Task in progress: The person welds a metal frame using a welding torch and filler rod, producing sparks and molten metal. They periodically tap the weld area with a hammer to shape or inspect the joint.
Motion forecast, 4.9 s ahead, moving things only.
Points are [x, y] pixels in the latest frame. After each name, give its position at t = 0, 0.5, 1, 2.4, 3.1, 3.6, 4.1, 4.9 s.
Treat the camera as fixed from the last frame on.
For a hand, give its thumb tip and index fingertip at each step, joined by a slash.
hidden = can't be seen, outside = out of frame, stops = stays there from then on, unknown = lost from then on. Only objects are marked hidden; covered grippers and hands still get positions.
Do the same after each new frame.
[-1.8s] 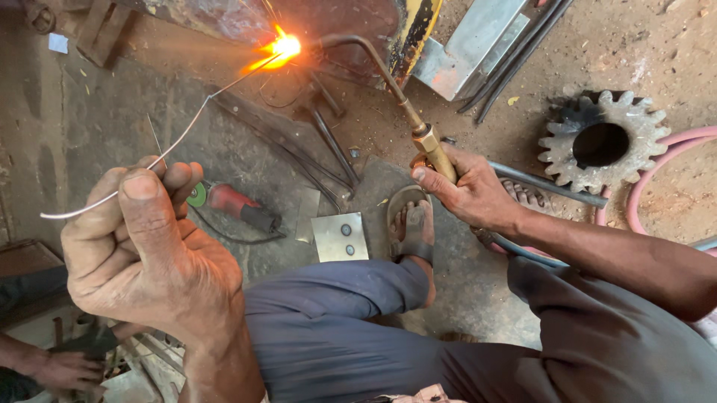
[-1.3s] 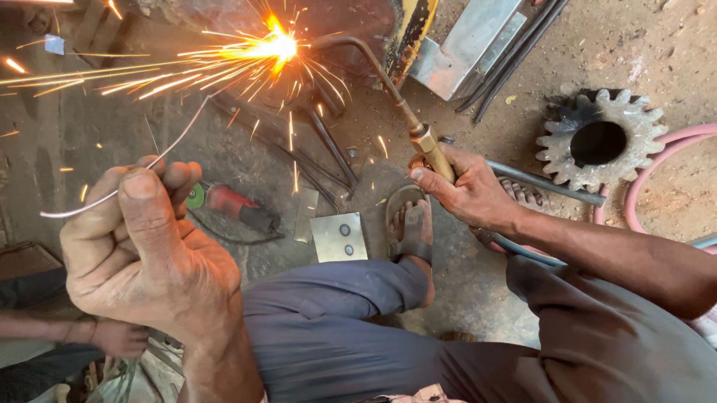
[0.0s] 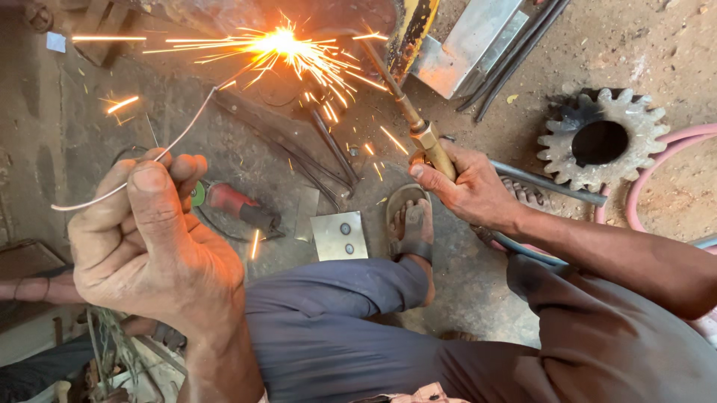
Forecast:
thin bent filler rod: [170, 147] [170, 147] [157, 149] stops
left hand: [150, 174]/[155, 183] [147, 175]/[158, 191] [142, 180]/[148, 196] [149, 178]/[164, 170] [150, 175]/[151, 180] [149, 171]/[148, 185] [145, 165]/[148, 182] [148, 177]/[150, 188]

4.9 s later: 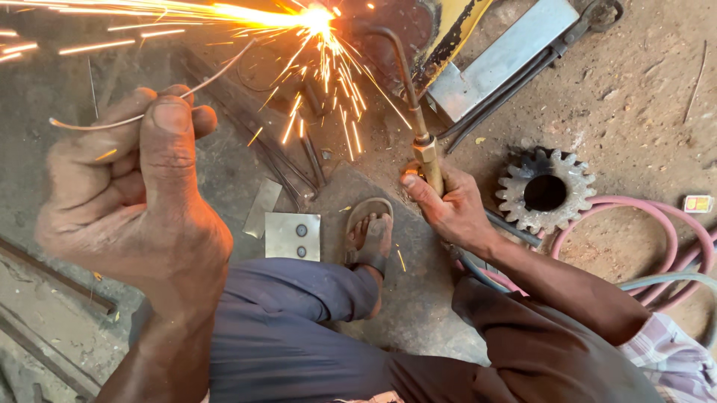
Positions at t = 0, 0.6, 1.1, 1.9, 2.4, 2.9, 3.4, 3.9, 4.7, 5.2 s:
brass gas welding torch: [423, 144] [453, 147] [473, 141] [519, 190] [362, 211] [325, 236] [322, 224] [289, 235] [289, 240] [296, 237]
thin bent filler rod: [185, 94] [198, 112] [195, 121] outside hidden hidden hidden hidden hidden hidden
steel-handled hammer: [495, 219] [495, 219] [495, 219] [495, 219] [495, 219] [495, 219] [495, 219] [461, 180] [419, 102] [405, 30]
left hand: [168, 120]/[160, 134] [178, 136]/[162, 144] [167, 146]/[145, 146] outside [274, 291]/[249, 245] [362, 263]/[331, 250] [325, 254]/[305, 249] [313, 250]/[292, 241] [321, 242]/[297, 241] [328, 243]/[303, 241]
right hand: [408, 180]/[405, 178] [430, 178]/[425, 179] [444, 168]/[438, 161] [477, 166]/[480, 166] [345, 250]/[355, 229] [349, 268]/[363, 219] [384, 226]/[370, 211] [461, 190]/[469, 178] [405, 122]/[445, 66] [402, 66]/[431, 9]

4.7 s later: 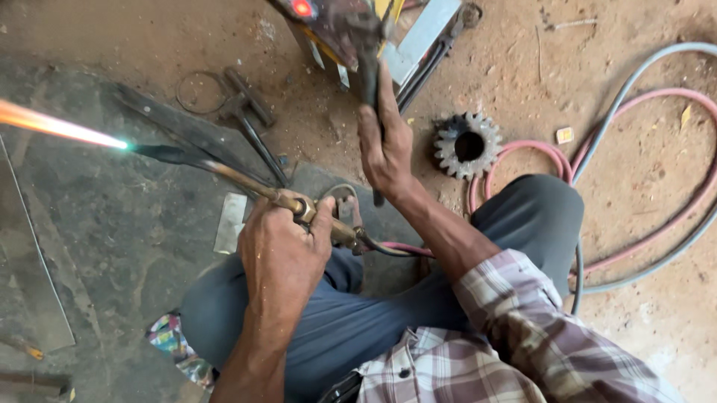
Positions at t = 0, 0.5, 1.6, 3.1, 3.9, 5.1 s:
brass gas welding torch: [303, 208] [311, 202] [312, 201] [325, 195] [361, 178] [438, 208]
steel-handled hammer: [371, 95] [358, 45] [352, 57] [391, 172] stops
left hand: [331, 201]/[308, 209] [337, 199]/[314, 206] [338, 199]/[314, 204] [354, 190]/[333, 198] [382, 198]/[345, 188] [191, 248]/[172, 241]
right hand: [363, 111]/[386, 66] [358, 70]/[382, 25] [344, 81]/[369, 38] [352, 239]/[351, 209] [355, 199]/[354, 184] [534, 207]/[538, 202]

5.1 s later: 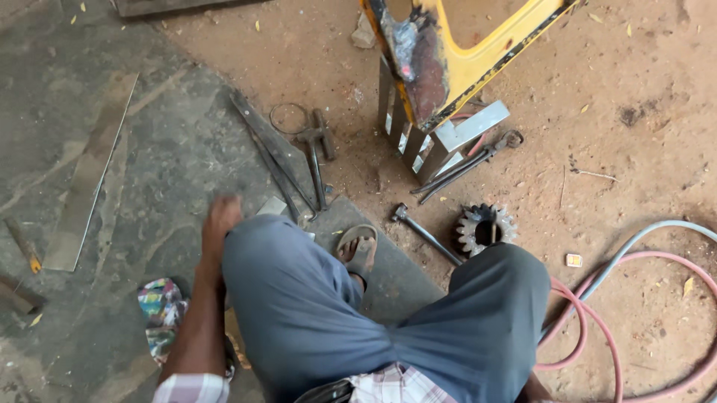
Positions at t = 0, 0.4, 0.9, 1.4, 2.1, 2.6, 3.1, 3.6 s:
left hand: [255, 217]/[243, 206] [282, 267]/[271, 266] [300, 268]/[291, 273] [279, 272]/[276, 281] [258, 248]/[242, 229] [355, 258]/[323, 224] [428, 296]/[416, 267] [420, 302]/[414, 267]
right hand: [552, 308]/[556, 305] [542, 321]/[547, 318] [580, 253]/[587, 251] [470, 188]/[483, 179] [498, 154]/[485, 155] [504, 124]/[488, 122] stops

